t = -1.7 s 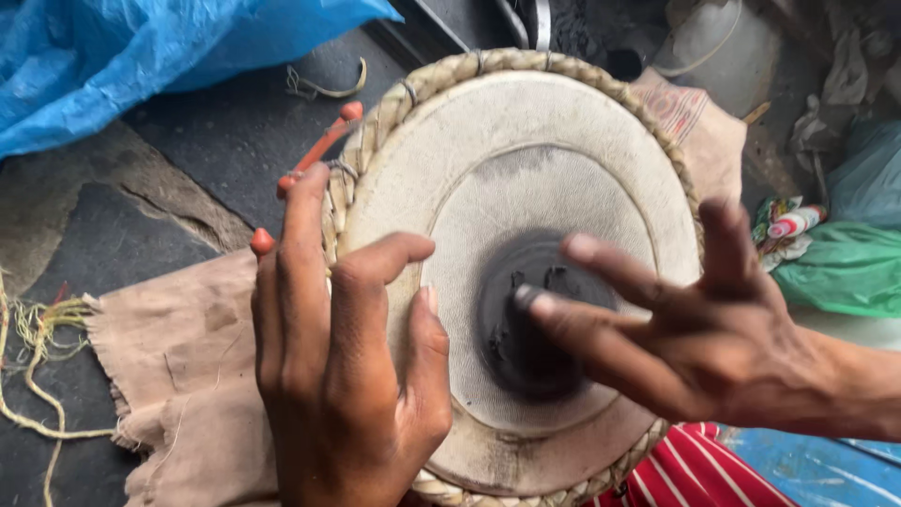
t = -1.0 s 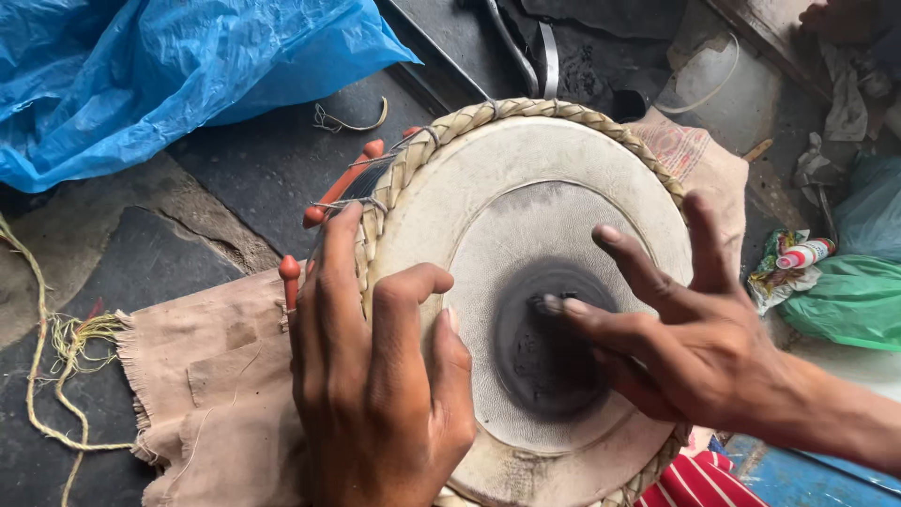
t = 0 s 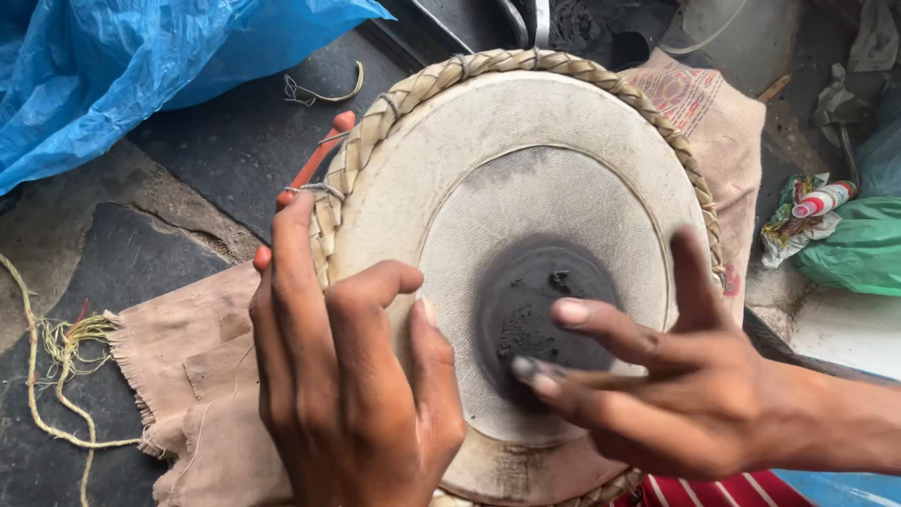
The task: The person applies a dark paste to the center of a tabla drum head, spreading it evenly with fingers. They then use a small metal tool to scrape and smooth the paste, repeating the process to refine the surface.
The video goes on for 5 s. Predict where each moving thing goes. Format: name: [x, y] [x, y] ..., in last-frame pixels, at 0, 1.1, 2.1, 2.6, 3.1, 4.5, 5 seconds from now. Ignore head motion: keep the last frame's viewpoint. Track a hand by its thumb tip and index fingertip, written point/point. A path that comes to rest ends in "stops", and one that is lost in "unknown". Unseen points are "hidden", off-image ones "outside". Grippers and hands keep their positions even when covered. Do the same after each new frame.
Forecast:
right hand: [603, 376]/[565, 362] [600, 324]/[571, 300] [596, 352]/[558, 335] [609, 352]/[574, 331] [619, 345]/[578, 325] [623, 363]/[597, 346] [613, 336]/[582, 317]

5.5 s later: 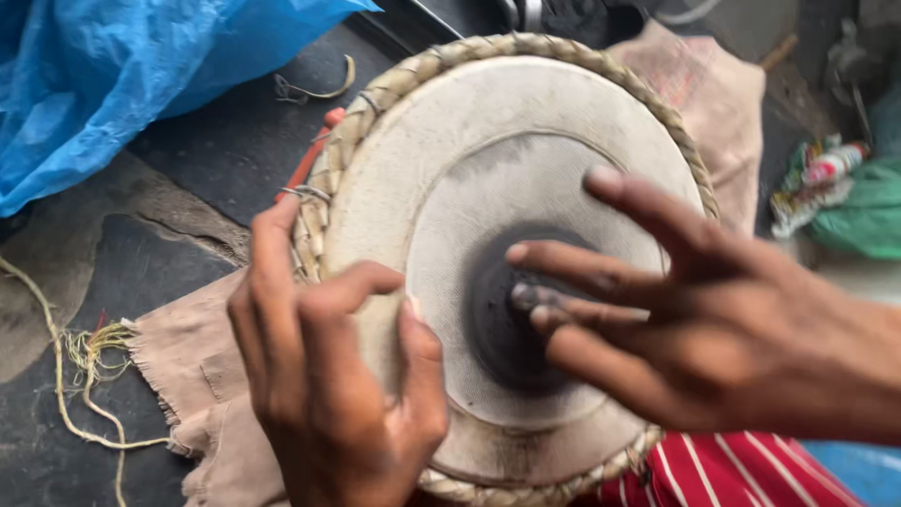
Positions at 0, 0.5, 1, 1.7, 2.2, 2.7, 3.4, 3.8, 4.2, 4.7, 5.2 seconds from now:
tabla drum with braided rim: [507, 270] [512, 272] [508, 271] [510, 267] [508, 266] [509, 266] [514, 269] [491, 253] [523, 274] [506, 270] [507, 268]
left hand: [403, 309]/[374, 273] [414, 307]/[369, 270] [416, 310]/[361, 269] [412, 319]/[351, 283] [415, 308]/[343, 275] [414, 313]/[355, 280] [406, 314]/[350, 278] [388, 385]/[261, 321] [381, 264]/[272, 182] [428, 286]/[378, 223] [417, 284]/[378, 262]
right hand: [620, 346]/[603, 330] [619, 368]/[582, 337] [616, 343]/[583, 322] [621, 381]/[579, 354] [631, 351]/[600, 338] [601, 336]/[581, 310] [603, 329]/[583, 295] [664, 264]/[650, 213] [637, 292]/[606, 252] [664, 322]/[603, 312] [630, 272]/[580, 256]

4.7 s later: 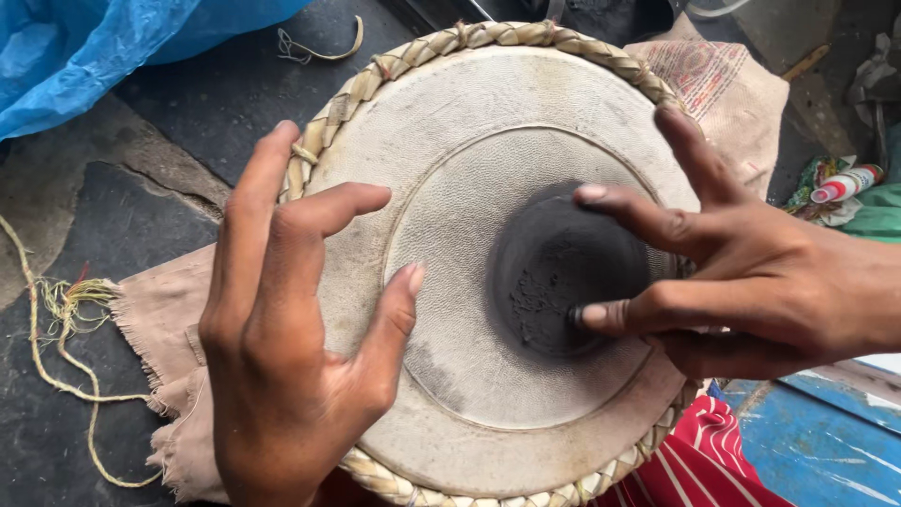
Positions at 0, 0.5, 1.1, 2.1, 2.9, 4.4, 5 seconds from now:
left hand: [416, 276]/[367, 206] [405, 273]/[364, 247] [402, 278]/[356, 266] [402, 289]/[356, 280] [399, 296]/[355, 285] [391, 300]/[362, 290] [389, 301]/[362, 296]
right hand: [657, 335]/[596, 320] [629, 280]/[579, 258] [618, 291]/[581, 265] [627, 359]/[604, 349] [598, 333]/[580, 321] [604, 334]/[600, 331] [613, 389]/[594, 369]

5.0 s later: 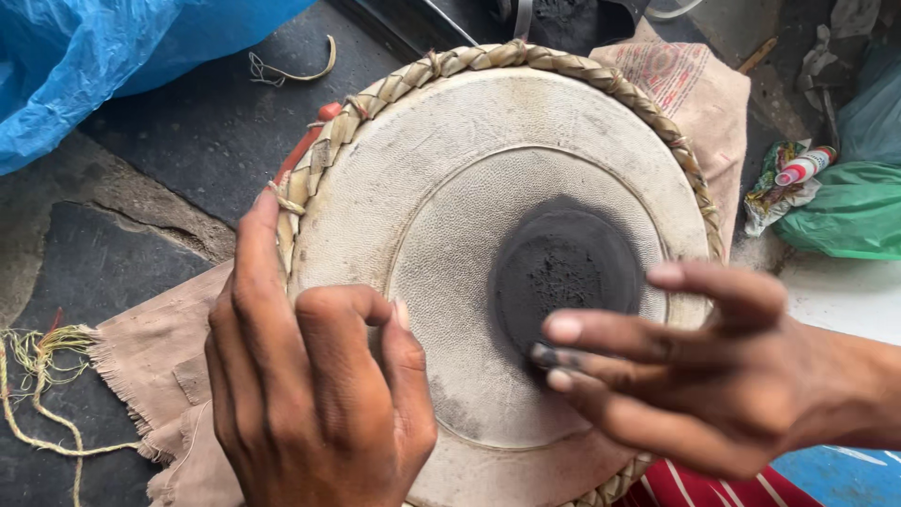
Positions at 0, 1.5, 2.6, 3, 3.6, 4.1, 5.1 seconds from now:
left hand: [385, 318]/[360, 317] [388, 250]/[252, 158] [399, 286]/[350, 250] [393, 289]/[339, 255] [400, 287]/[323, 261] [397, 281]/[324, 276] [402, 283]/[340, 283]
right hand: [602, 381]/[584, 364] [623, 288]/[591, 242] [610, 318]/[568, 303] [603, 312]/[562, 291] [606, 340]/[562, 318] [605, 269]/[564, 243] [602, 363]/[568, 346]

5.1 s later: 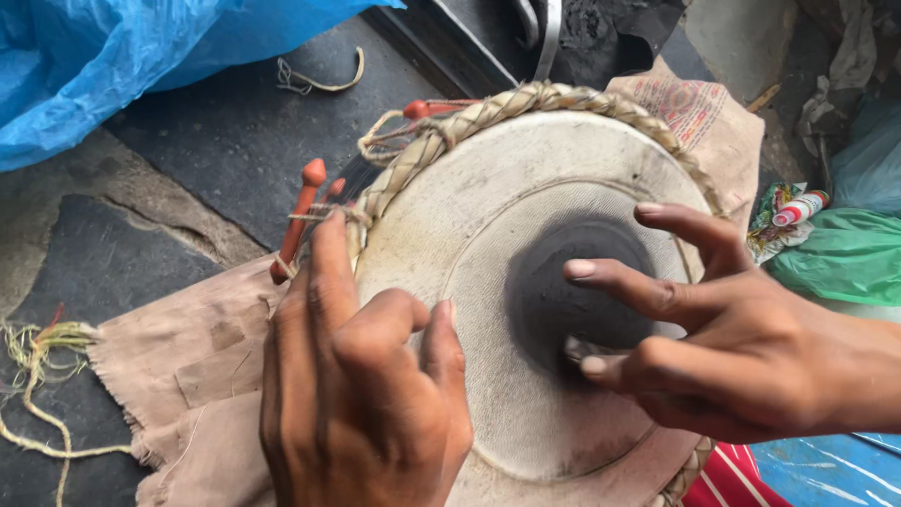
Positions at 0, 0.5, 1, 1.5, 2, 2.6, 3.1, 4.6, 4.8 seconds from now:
tabla drum with braided rim: [538, 307] [545, 309] [551, 311] [549, 315] [543, 309] [577, 302] [552, 294] [569, 296] [571, 299]
left hand: [442, 307]/[396, 309] [446, 290]/[398, 302] [452, 298]/[393, 320] [450, 311]/[383, 317] [404, 315]/[335, 237] [421, 259]/[382, 159] [430, 310]/[409, 275] [438, 294]/[410, 266] [437, 287]/[411, 255]
right hand: [634, 397]/[602, 379] [651, 330]/[625, 301] [618, 361]/[598, 349] [646, 359]/[628, 345] [693, 335]/[705, 291] [648, 302]/[708, 202] [634, 309]/[595, 271] [541, 51]/[573, 23] [542, 61]/[565, 25]

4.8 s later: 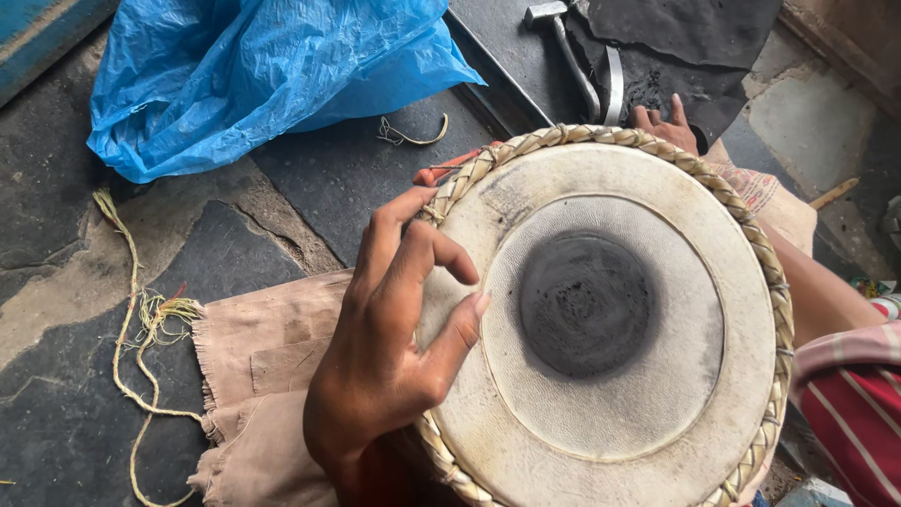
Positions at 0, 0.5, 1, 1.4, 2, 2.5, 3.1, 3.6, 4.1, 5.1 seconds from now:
tabla drum with braided rim: [598, 327] [600, 330] [596, 333] [599, 329] [597, 329] [576, 343] [580, 342] [585, 342] stops
left hand: [482, 301]/[464, 269] [475, 304]/[460, 261] [469, 312]/[453, 275] [464, 316]/[450, 278] [464, 314]/[451, 272] [436, 326]/[419, 288] [442, 324]/[425, 284] [457, 308]/[438, 270] [456, 301]/[439, 260] [480, 299]/[461, 254]
right hand: [609, 140]/[633, 112] [684, 103]/[692, 76] [678, 99]/[684, 69] [662, 94]/[662, 69] [656, 114]/[647, 90] [647, 112]/[643, 89] [614, 133]/[616, 114] [650, 121]/[660, 101] [761, 114]/[791, 95] [671, 380]/[700, 397]

